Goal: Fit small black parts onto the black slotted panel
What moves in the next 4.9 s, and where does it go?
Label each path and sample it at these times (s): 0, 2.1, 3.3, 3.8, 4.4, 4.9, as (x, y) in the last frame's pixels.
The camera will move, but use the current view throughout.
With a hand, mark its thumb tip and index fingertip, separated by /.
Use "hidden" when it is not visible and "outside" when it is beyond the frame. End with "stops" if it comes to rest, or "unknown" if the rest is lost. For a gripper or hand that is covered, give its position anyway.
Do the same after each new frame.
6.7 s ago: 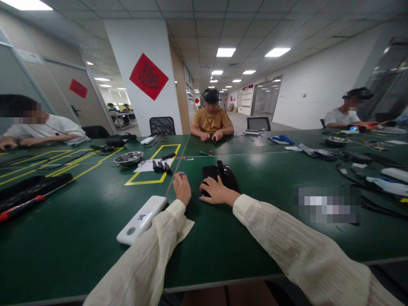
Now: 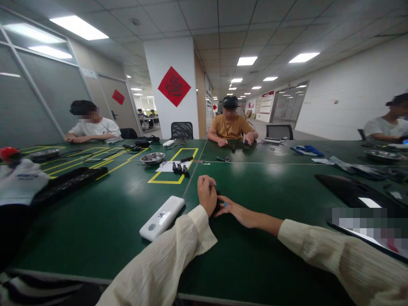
black slotted panel: (354, 192) hidden hidden hidden (337, 179) (308, 165)
small black plastic part: (217, 202) (206, 202) stops
left hand: (210, 188)/(215, 187) (220, 194)/(226, 199) (222, 195)/(227, 201) (221, 193)/(226, 189) (221, 193)/(227, 190) (226, 193)/(231, 193)

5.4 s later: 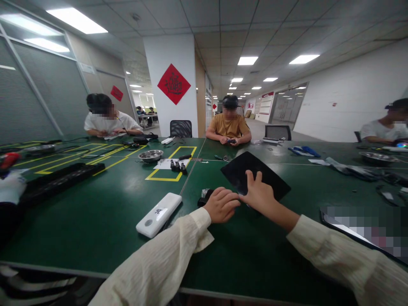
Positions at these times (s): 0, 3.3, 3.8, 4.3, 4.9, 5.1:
black slotted panel: (255, 177) (246, 207) (246, 207) (246, 207) (240, 208) (240, 208)
left hand: (233, 208)/(239, 205) (239, 212)/(241, 208) (239, 212)/(241, 208) (240, 213)/(241, 209) (213, 211)/(214, 188) (206, 212)/(211, 190)

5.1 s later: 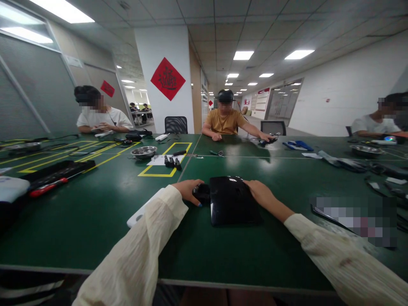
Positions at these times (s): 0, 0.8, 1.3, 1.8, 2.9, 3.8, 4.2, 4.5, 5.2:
small black plastic part: (202, 193) (204, 185) (208, 175) (225, 194) (245, 179) stops
left hand: (198, 206)/(204, 185) (204, 190)/(204, 183) (207, 173)/(201, 177) (225, 181)/(227, 193) (212, 181)/(217, 183) (212, 181)/(217, 185) stops
right hand: (249, 188)/(243, 183) (248, 188)/(242, 181) (255, 186)/(244, 176) (241, 194)/(236, 179) (242, 181)/(249, 179) (243, 183)/(248, 175) (243, 185)/(244, 175) stops

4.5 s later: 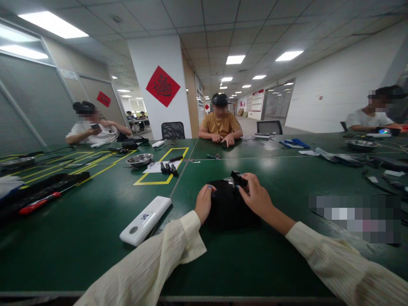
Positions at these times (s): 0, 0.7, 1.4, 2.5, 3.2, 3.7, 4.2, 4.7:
small black plastic part: (239, 180) (240, 181) (234, 186) (244, 182) (239, 181) (234, 181) (231, 184) (232, 186)
right hand: (241, 187)/(242, 178) (241, 187)/(242, 179) (236, 193)/(235, 184) (244, 186)/(248, 181) (237, 186)/(242, 181) (232, 185)/(235, 181) (229, 189)/(229, 184) (254, 177)/(259, 181)

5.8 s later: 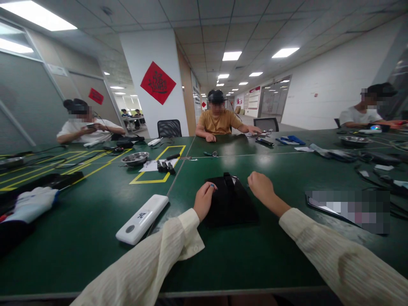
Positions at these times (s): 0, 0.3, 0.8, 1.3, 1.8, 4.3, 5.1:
black slotted panel: (231, 202) (233, 202) (232, 202) (229, 203) (228, 205) (232, 188) (229, 191)
left hand: (212, 186)/(215, 191) (213, 186)/(216, 191) (213, 186)/(216, 192) (219, 189)/(223, 195) (225, 193)/(230, 196) (215, 184)/(215, 193) (219, 187)/(220, 195)
right hand: (250, 177)/(252, 180) (246, 185)/(245, 183) (247, 184)/(250, 186) (240, 182)/(238, 181) (228, 193)/(229, 192) (244, 182)/(240, 175) (243, 188)/(239, 180)

